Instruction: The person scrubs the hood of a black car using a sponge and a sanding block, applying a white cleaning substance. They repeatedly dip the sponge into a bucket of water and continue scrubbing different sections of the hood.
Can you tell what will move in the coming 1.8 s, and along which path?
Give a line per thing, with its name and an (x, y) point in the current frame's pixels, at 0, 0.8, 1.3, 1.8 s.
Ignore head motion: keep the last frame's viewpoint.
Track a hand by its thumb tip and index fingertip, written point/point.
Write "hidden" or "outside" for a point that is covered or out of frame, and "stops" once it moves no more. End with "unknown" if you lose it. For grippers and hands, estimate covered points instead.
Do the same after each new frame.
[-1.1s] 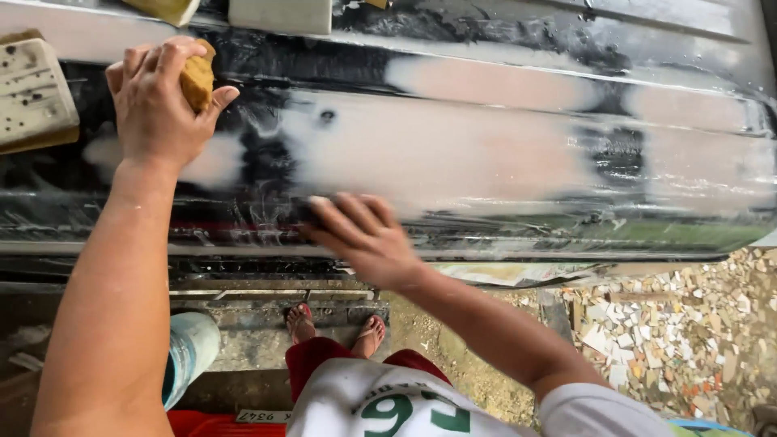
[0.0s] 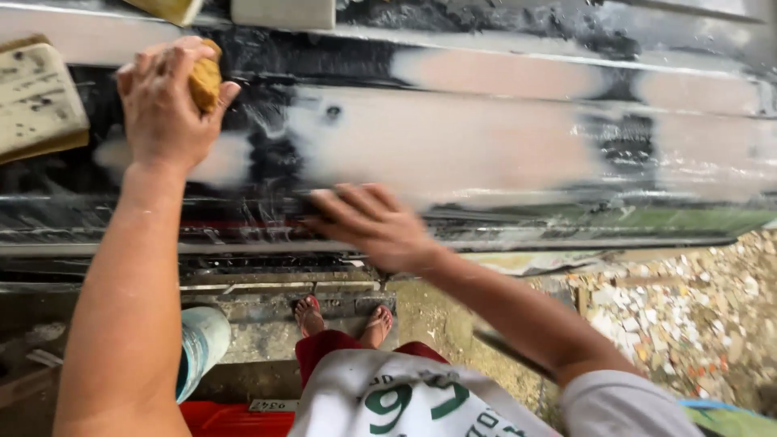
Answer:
dark sanding block: (318, 211) (417, 206) (378, 213) (519, 175)
right hand: (361, 222)/(319, 219) (418, 216)/(404, 214) (400, 228)/(377, 209) (501, 192)/(499, 175)

